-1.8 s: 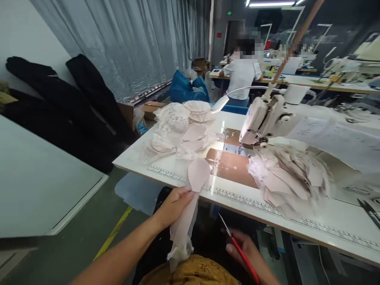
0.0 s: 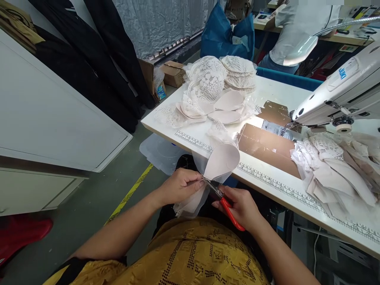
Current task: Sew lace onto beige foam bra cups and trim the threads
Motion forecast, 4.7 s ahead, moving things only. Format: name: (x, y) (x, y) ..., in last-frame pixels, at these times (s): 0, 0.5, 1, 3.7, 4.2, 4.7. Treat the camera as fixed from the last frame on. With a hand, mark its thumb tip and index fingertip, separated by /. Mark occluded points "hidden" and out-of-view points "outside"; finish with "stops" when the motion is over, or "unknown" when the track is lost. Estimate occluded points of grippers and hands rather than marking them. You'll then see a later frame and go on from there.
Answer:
red-handled scissors: (224, 203) (242, 213) (247, 217) hidden hidden (265, 212)
beige foam cup with lace: (190, 200) (214, 194) (197, 209) hidden outside outside
beige foam cup with lace: (222, 160) (228, 169) (206, 200) hidden outside outside
left hand: (204, 182)/(196, 191) (218, 179)/(222, 182) (215, 190)/(218, 196) unknown
right hand: (214, 204)/(214, 197) (230, 217)/(226, 205) (233, 216)/(230, 205) unknown

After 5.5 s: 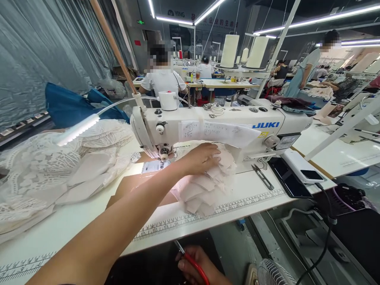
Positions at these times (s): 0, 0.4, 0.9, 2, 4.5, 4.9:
red-handled scissors: (191, 260) (191, 261) (183, 268) (189, 257) (182, 270) (187, 283)
heap of beige bra cups: (205, 184) (205, 184) (205, 184) (205, 159) (204, 162) (204, 162)
left hand: (220, 160)/(221, 154) (159, 211)/(166, 184) (162, 253)/(165, 198) (200, 185)/(205, 160) unknown
right hand: (179, 265)/(177, 263) (179, 263)/(178, 263) (171, 276)/(171, 273) (183, 264)/(180, 259) (166, 274)/(170, 272) outside/(169, 276)

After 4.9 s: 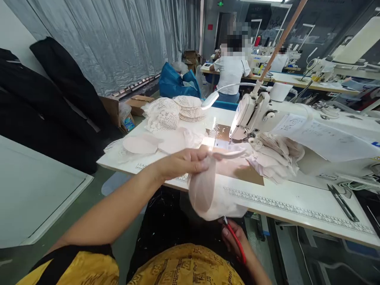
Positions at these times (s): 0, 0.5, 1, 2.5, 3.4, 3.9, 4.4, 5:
red-handled scissors: (233, 235) (226, 229) (216, 226) (225, 238) (225, 244) (217, 236) (220, 239) (221, 237)
beige foam cup with lace: (205, 192) (183, 229) (182, 232) hidden (181, 245) (183, 249) stops
beige foam cup with lace: (230, 161) (221, 177) (220, 178) (221, 178) (187, 237) (189, 243) stops
left hand: (212, 167)/(219, 163) (196, 200)/(201, 206) (195, 201)/(198, 209) (203, 197)/(208, 200) (195, 214)/(201, 218) (198, 219)/(204, 223) (200, 221)/(205, 225) (205, 226)/(210, 231)
right hand: (223, 229)/(217, 224) (216, 237)/(209, 221) (204, 231)/(202, 212) (213, 243)/(209, 232) (214, 251)/(212, 238) (205, 244)/(206, 230) (208, 243)/(211, 236) (211, 235)/(211, 236)

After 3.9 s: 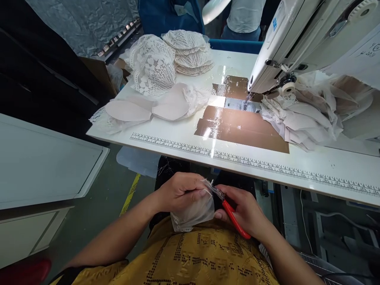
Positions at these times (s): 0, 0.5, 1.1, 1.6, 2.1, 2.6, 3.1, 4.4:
red-handled scissors: (227, 207) (229, 208) (231, 204) (227, 201) (229, 194) (226, 197) (223, 199) (235, 200)
beige foam cup with lace: (191, 213) (192, 213) (194, 213) (195, 217) (371, 163) (348, 151) stops
beige foam cup with lace: (197, 207) (198, 208) (199, 209) (198, 214) (375, 152) (348, 148) stops
beige foam cup with lace: (127, 111) (127, 111) (127, 111) (127, 111) (127, 111) (127, 111) (120, 112) (149, 202)
beige foam cup with lace: (175, 103) (175, 103) (175, 103) (175, 103) (175, 103) (175, 103) (175, 103) (171, 136)
left hand: (204, 193)/(212, 196) (207, 195)/(214, 199) (214, 200)/(219, 204) (211, 244)/(214, 226) outside (223, 153)/(234, 138) (153, 119)/(156, 108) (180, 177)/(175, 173)
right hand: (214, 214)/(215, 200) (217, 211)/(219, 204) (220, 203)/(220, 203) (219, 202)/(217, 191) (220, 201)/(223, 191) (220, 202)/(221, 193) (215, 203)/(212, 191) (222, 202)/(219, 183)

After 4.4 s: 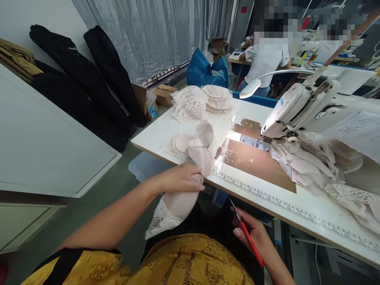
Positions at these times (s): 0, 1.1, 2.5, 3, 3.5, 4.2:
red-handled scissors: (244, 229) (209, 222) (210, 216) (235, 224) (272, 263) (252, 243)
beige foam cup with lace: (176, 206) (163, 219) (160, 213) hidden hidden (214, 242)
beige foam cup with lace: (201, 156) (191, 170) (190, 170) (208, 187) (213, 209) hidden
left hand: (206, 189)/(200, 187) (180, 199)/(181, 202) (177, 198)/(179, 202) (209, 220)/(212, 222) (235, 264)/(238, 260) (225, 243)/(225, 249)
right hand: (232, 228)/(229, 209) (198, 229)/(193, 211) (197, 216)/(198, 207) (218, 217)/(222, 206) (255, 253)/(252, 235) (234, 233)/(233, 219)

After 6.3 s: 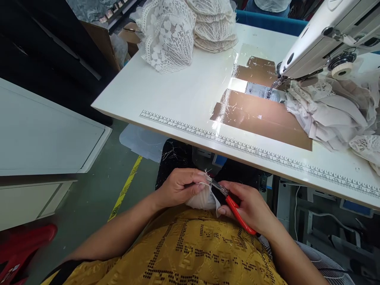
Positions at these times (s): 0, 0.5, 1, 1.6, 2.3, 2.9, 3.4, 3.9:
red-handled scissors: (230, 203) (232, 203) (231, 201) (231, 202) (238, 187) (250, 184) (252, 186) (238, 199)
beige foam cup with lace: (202, 198) (205, 198) (206, 198) (207, 199) (212, 200) outside outside outside
left hand: (204, 186)/(211, 187) (206, 187)/(213, 188) (208, 188)/(216, 189) (210, 190)/(217, 192) (207, 215)/(217, 205) outside (247, 137)/(273, 128) (165, 118)/(171, 111)
right hand: (217, 209)/(216, 188) (220, 210)/(217, 194) (218, 206)/(218, 194) (219, 204)/(220, 197) (226, 189)/(230, 189) (243, 182)/(238, 183) (247, 189)/(237, 182) (231, 202)/(228, 183)

